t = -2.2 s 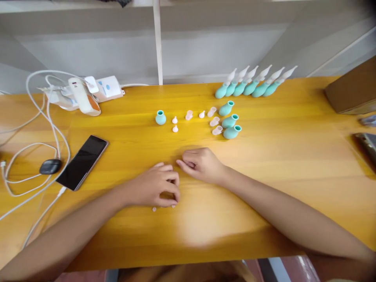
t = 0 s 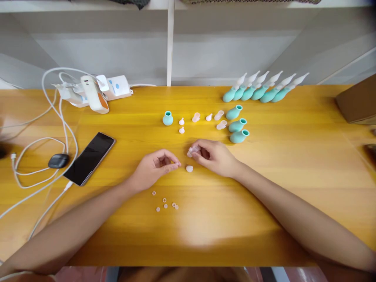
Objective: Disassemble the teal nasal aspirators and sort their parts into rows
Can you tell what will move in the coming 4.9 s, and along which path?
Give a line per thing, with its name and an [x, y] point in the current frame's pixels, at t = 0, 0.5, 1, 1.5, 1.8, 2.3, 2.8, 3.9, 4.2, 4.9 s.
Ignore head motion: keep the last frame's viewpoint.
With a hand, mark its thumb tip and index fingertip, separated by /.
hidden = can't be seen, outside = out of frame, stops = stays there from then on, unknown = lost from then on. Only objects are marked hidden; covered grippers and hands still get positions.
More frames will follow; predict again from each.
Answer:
clear plastic chamber: [193, 151] [198, 164] [189, 171] [188, 173] [188, 175] [188, 176] [187, 177] [188, 175] stops
small translucent valve cap: [179, 164] [180, 164] [183, 169] [182, 172] stops
left hand: [179, 165]/[177, 164] [178, 162]/[175, 162] [179, 168]/[180, 168] [179, 169]/[181, 171] [180, 171]/[181, 172] [180, 173]/[180, 174] [179, 173]/[179, 175] [178, 174]/[178, 176] [178, 173]/[177, 174] [179, 166]/[179, 172]
right hand: [192, 155]/[192, 154] [196, 166]/[199, 167] [188, 173]/[189, 172] [187, 174]/[189, 173] [187, 174]/[187, 173] [187, 177]/[188, 176] [187, 178]/[188, 177] [187, 178]/[188, 176] [186, 177]/[187, 175] [187, 176]/[188, 173]

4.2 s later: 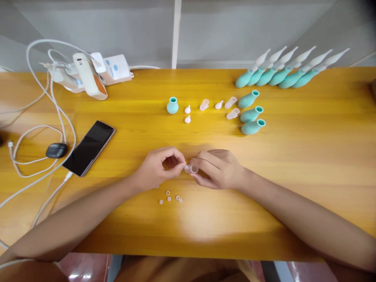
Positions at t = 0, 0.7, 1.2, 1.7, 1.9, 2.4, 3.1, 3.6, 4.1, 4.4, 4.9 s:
clear plastic chamber: [193, 168] [195, 168] [195, 170] [192, 169] [191, 167] [183, 162] [187, 168] [188, 172] [187, 170] stops
left hand: [183, 166]/[182, 167] [184, 159]/[184, 165] [188, 166]/[185, 167] [191, 181]/[187, 162] [189, 175]/[185, 162] [184, 166]/[180, 161] [191, 179]/[179, 169] [192, 184]/[177, 174] [191, 179]/[177, 172] stops
right hand: [192, 170]/[193, 168] [192, 169]/[193, 166] [193, 172]/[193, 168] [190, 172]/[189, 164] [192, 177]/[191, 163] [192, 159]/[201, 161] [198, 159]/[206, 172] [195, 162]/[203, 176] stops

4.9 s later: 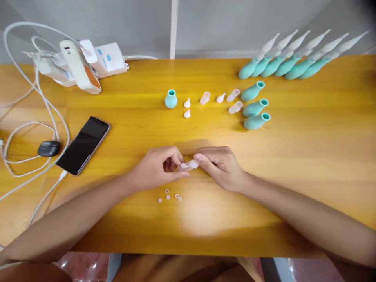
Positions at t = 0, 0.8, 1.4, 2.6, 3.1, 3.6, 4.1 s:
clear plastic chamber: [186, 166] [184, 168] [183, 168] hidden [259, 104] [192, 157] [190, 144]
white nozzle tip: [194, 164] [192, 166] [190, 167] hidden [279, 103] [204, 154] [201, 142]
teal bulb: [256, 122] [256, 122] [256, 122] [256, 122] [260, 123] [181, 161] [171, 152]
small translucent valve cap: [183, 165] [182, 167] [181, 168] hidden hidden hidden [193, 143]
left hand: [190, 175]/[178, 169] [188, 174]/[176, 171] [188, 175]/[175, 172] [179, 158]/[180, 157] [180, 162]/[181, 162] [183, 167]/[183, 157] [176, 151]/[173, 157]

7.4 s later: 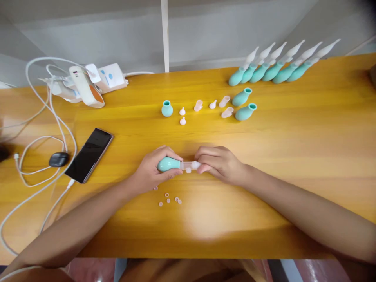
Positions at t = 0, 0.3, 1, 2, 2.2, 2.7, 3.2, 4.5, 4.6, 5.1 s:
clear plastic chamber: [187, 165] [188, 167] [187, 166] [186, 167] [186, 168] [189, 160] hidden hidden [313, 66] [317, 67]
white nozzle tip: [196, 165] [196, 165] [195, 164] [194, 169] [194, 170] [198, 159] hidden hidden [323, 58] [330, 57]
teal bulb: [168, 164] [170, 166] [170, 165] [169, 164] [171, 166] [173, 160] hidden hidden [294, 79] [298, 80]
small translucent valve cap: [189, 171] [190, 171] [189, 170] [186, 171] [187, 173] [190, 161] hidden hidden hidden hidden
left hand: [183, 171]/[180, 163] [185, 175]/[180, 166] [184, 172]/[181, 163] [186, 173]/[181, 163] [186, 175]/[182, 165] [178, 167]/[181, 154] [159, 152]/[171, 146] [169, 159]/[177, 156] stops
right hand: [197, 171]/[200, 171] [198, 170]/[200, 170] [196, 169]/[198, 169] [193, 178]/[204, 175] [194, 178]/[205, 174] [202, 158]/[210, 168] unknown

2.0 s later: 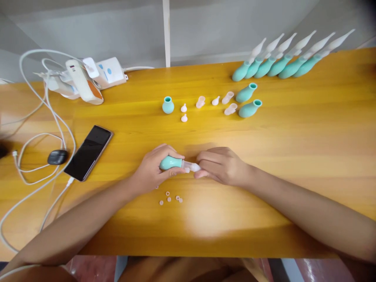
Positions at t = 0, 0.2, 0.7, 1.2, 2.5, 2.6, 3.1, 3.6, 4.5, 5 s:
clear plastic chamber: [187, 166] [187, 167] [191, 158] hidden hidden [323, 59] [328, 60] stops
white nozzle tip: [196, 168] [196, 169] [200, 158] hidden hidden [333, 51] [344, 49] stops
teal bulb: [170, 163] [171, 165] [174, 159] hidden hidden [301, 75] [307, 74] stops
white nozzle tip: [184, 118] [184, 118] [184, 118] [184, 118] [184, 118] [184, 118] [184, 118] [187, 128] [193, 148] [194, 148]
small translucent valve cap: [187, 170] [188, 172] [192, 160] hidden hidden hidden hidden hidden hidden hidden
small translucent ring: [177, 197] [177, 197] [177, 197] [177, 197] [177, 197] [177, 197] [177, 197] [177, 197] [177, 197] [178, 181]
left hand: [187, 172]/[182, 162] [188, 174]/[183, 164] [179, 166]/[182, 152] [159, 151]/[172, 144] [169, 157]/[178, 155] [170, 157]/[178, 155] [170, 158]/[179, 156] [181, 181]/[185, 174] [175, 201]/[183, 196] [180, 187]/[181, 188]
right hand: [194, 177]/[205, 173] [196, 176]/[206, 173] [205, 157]/[212, 167] unknown

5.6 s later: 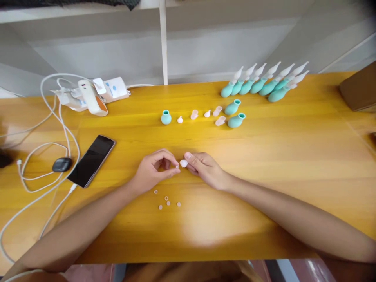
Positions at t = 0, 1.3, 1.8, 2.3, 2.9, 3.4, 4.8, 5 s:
white nozzle tip: [184, 163] [186, 160] [187, 158] [188, 159] [176, 163] [179, 166] [182, 171] [181, 170]
clear plastic chamber: [220, 121] [220, 121] [220, 121] [220, 121] [220, 121] [219, 121] [188, 159] [187, 162]
left hand: [180, 170]/[176, 167] [179, 170]/[184, 164] [179, 170]/[185, 161] [178, 167]/[177, 159] [172, 166]/[174, 163] [174, 167]/[177, 164] [177, 174]/[174, 173] [178, 172]/[176, 169]
right hand: [185, 153]/[195, 171] [189, 150]/[196, 169] [190, 149]/[197, 168] [190, 150]/[196, 168] [192, 148]/[193, 156] [228, 123]/[218, 118] [185, 163]/[184, 164] [185, 167]/[183, 166]

